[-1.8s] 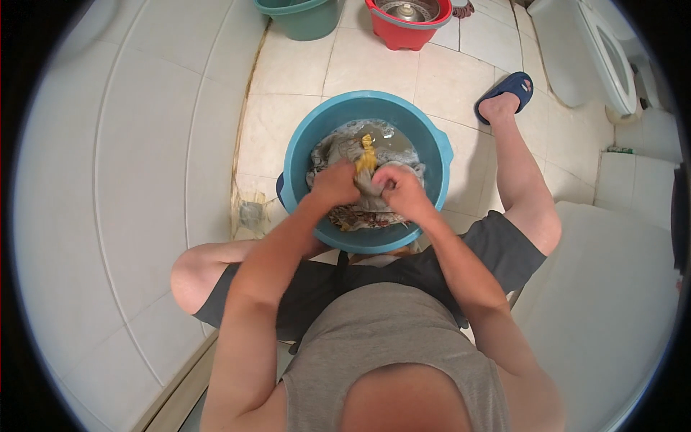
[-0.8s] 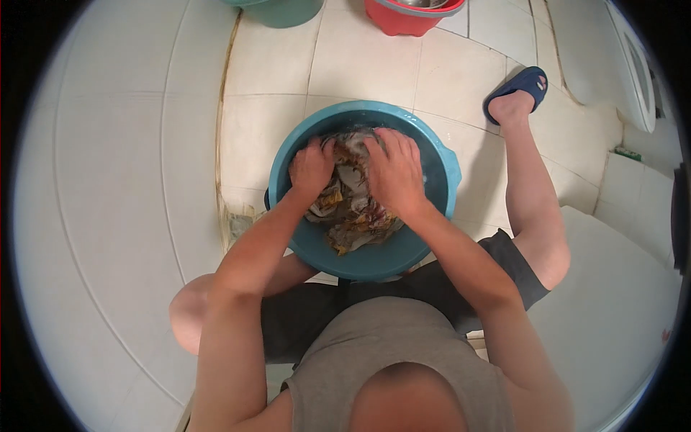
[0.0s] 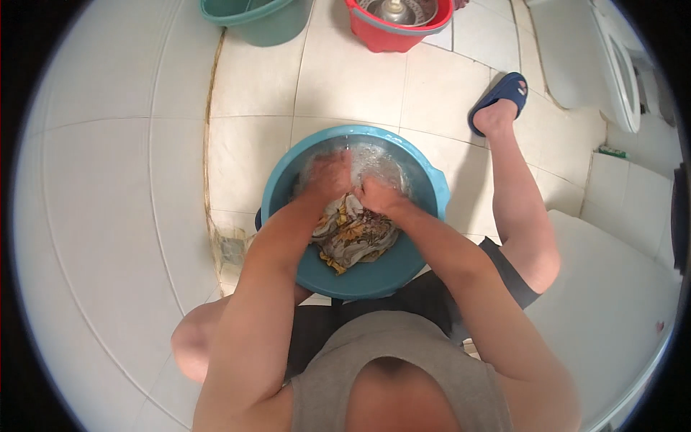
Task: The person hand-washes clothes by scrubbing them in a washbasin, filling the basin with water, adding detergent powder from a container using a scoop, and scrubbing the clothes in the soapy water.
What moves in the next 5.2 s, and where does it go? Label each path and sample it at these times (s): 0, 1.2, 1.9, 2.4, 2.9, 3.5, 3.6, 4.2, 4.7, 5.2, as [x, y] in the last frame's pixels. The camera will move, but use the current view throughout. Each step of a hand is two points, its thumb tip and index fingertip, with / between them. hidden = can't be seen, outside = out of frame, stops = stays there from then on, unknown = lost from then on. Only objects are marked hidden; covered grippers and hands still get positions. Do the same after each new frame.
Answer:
blue plastic washbasin: [354, 212] [354, 212] [354, 212] [354, 212] [354, 212] [354, 212] [354, 212] [342, 195] [350, 198] [356, 207]
cream plastic basin: hidden [541, 301] [541, 301] [515, 265] [523, 227] [538, 238] stops
gray floral cloth with yellow ruffle: [352, 225] [346, 203] [367, 211] [358, 197] [358, 193] [347, 212] [357, 213] stops
white rectangular block: hidden hidden hidden hidden [472, 350] [472, 350] [472, 350] [469, 349] [471, 340] [495, 312]
left hand: [349, 173]/[345, 152] [352, 183]/[344, 157] [334, 187]/[320, 157] [332, 201]/[316, 158] [324, 195]/[311, 155] [317, 197]/[305, 159] [307, 203]/[306, 174] [261, 189]/[250, 179] [266, 180]/[260, 171] [277, 156]/[271, 146]
right hand: [354, 194]/[362, 177] [352, 187]/[351, 156] [353, 198]/[351, 168] [545, 251]/[556, 252] [501, 256]/[491, 250] [441, 334]/[440, 334] [446, 339]/[443, 337] [464, 342]/[456, 336] [467, 332]/[459, 327] [501, 327]/[493, 319]

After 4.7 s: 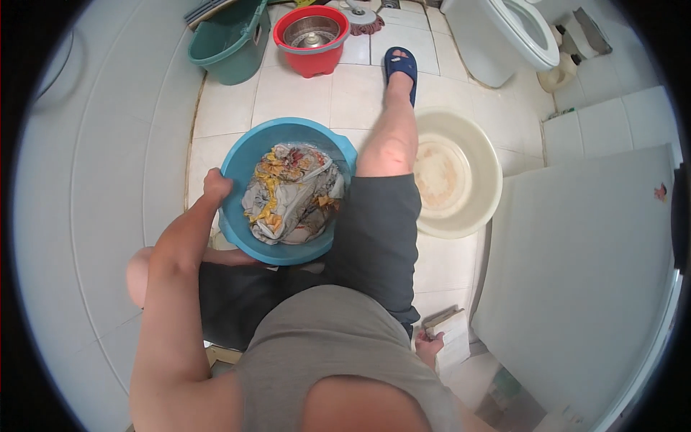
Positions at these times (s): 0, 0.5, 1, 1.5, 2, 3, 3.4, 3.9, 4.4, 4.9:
white rectangular block: [448, 337] [455, 289] [502, 191] [395, 223] [372, 208] hidden hidden hidden hidden hidden
left hand: [226, 182]/[223, 178] [232, 159]/[229, 154] [230, 174]/[229, 171] [228, 197]/[226, 193] [223, 196]/[222, 192] [228, 183]/[230, 180] [240, 150]/[241, 145] [217, 128]/[215, 132] [207, 136]/[209, 136] [247, 201]/[259, 203]
right hand: [445, 332]/[435, 329] [469, 306]/[458, 300] [516, 253]/[507, 227] [407, 247]/[406, 244] [359, 238]/[359, 241] [380, 203]/[379, 197] [352, 217]/[351, 219] [378, 190]/[403, 179] [364, 141]/[389, 136] [383, 148]/[368, 158]

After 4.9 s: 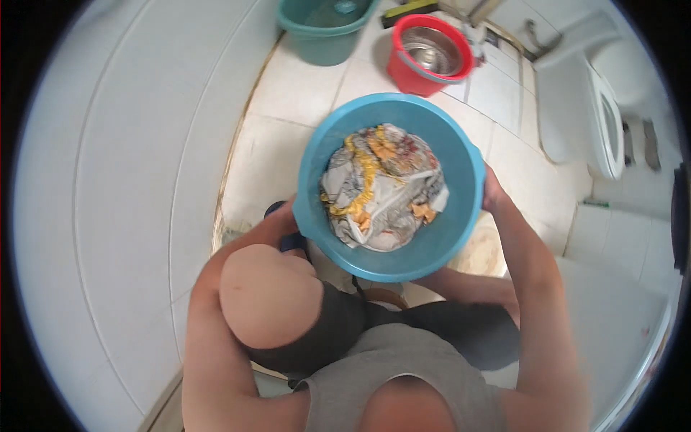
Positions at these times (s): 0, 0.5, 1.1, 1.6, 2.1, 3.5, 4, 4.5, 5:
blue plastic washbasin: [390, 187] [401, 197] [381, 196] [321, 169] stops
gray floral cloth with yellow ruffle: [373, 173] [373, 173] [373, 173] [367, 160] [358, 170] [391, 172] [452, 158] [434, 201] [434, 201]
gray floral cloth with orange ruffle: [406, 218] [406, 218] [406, 218] [406, 218] [406, 218] [406, 218] [406, 218] [320, 191] [318, 182]
left hand: [323, 194]/[332, 198] [345, 188]/[358, 197] [299, 151]/[313, 160] [334, 138]/[331, 135] [325, 162]/[328, 141] [427, 91]/[444, 87] [312, 152]/[314, 149] [325, 209]/[334, 168] [320, 173]/[322, 157]
right hand: [474, 154]/[454, 162] [437, 157]/[420, 163] [478, 191]/[465, 194] [393, 164]/[414, 133] [402, 186]/[384, 171] [433, 161]/[411, 120] [484, 180]/[485, 149] [468, 181]/[470, 173] [349, 192]/[353, 158]

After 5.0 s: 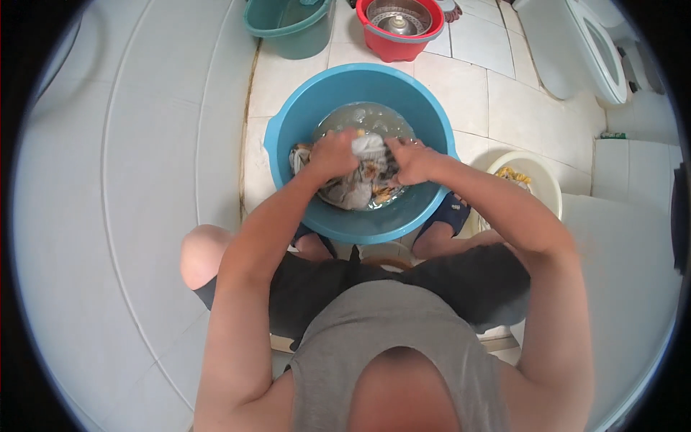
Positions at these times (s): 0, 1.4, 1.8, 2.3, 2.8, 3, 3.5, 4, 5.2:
blue plastic washbasin: [360, 153] [360, 153] [365, 129] [357, 134] [340, 127] [370, 124] [369, 121] stops
gray floral cloth with orange ruffle: [354, 171] [357, 151] [359, 139] stops
left hand: [351, 157]/[350, 137] [319, 124]/[306, 111] [273, 134]/[256, 132] [275, 148]/[259, 149] [284, 190]/[281, 200] [306, 206]/[298, 228] [284, 137]/[261, 132] [313, 167]/[280, 141] [300, 156]/[276, 135]
right hand: [391, 179]/[390, 137] [436, 108]/[451, 85] [454, 113]/[437, 129] [431, 108]/[409, 116] [403, 82]/[384, 94] [410, 80]/[400, 91] unknown

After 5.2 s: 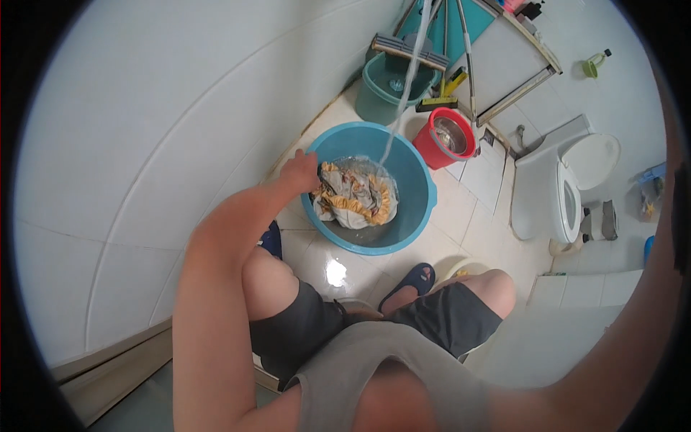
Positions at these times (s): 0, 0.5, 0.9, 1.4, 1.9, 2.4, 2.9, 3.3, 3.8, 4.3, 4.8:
gray floral cloth with orange ruffle: [355, 195] [355, 195] [355, 195] [359, 199] [355, 197] [360, 208] stops
left hand: [314, 182]/[309, 162] [307, 177]/[309, 165] [305, 177]/[307, 170] [325, 194]/[336, 172] [355, 228]/[365, 206] [367, 235]/[362, 225] [363, 191]/[365, 197] [351, 179]/[365, 179] [371, 147]/[365, 150] [331, 144]/[328, 151] [317, 159]/[313, 163]

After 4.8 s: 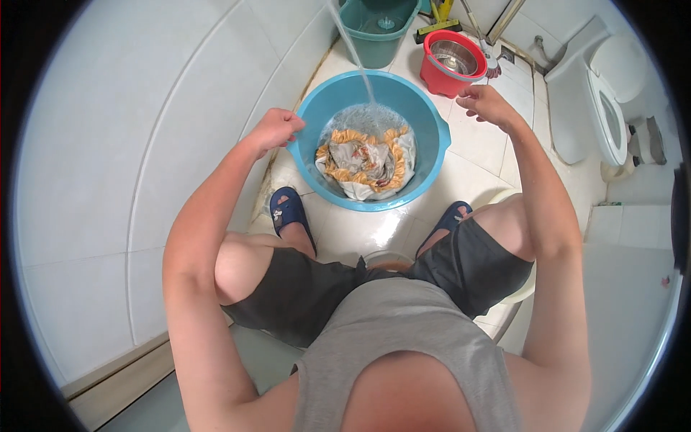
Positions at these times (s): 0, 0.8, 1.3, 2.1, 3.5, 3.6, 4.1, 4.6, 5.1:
left hand: [304, 123]/[303, 127] [304, 105]/[306, 111] [293, 116]/[292, 120] [268, 137]/[264, 140] stops
right hand: [456, 100]/[459, 98] [476, 109]/[480, 103] [480, 110]/[483, 106] [486, 111]/[489, 109] stops

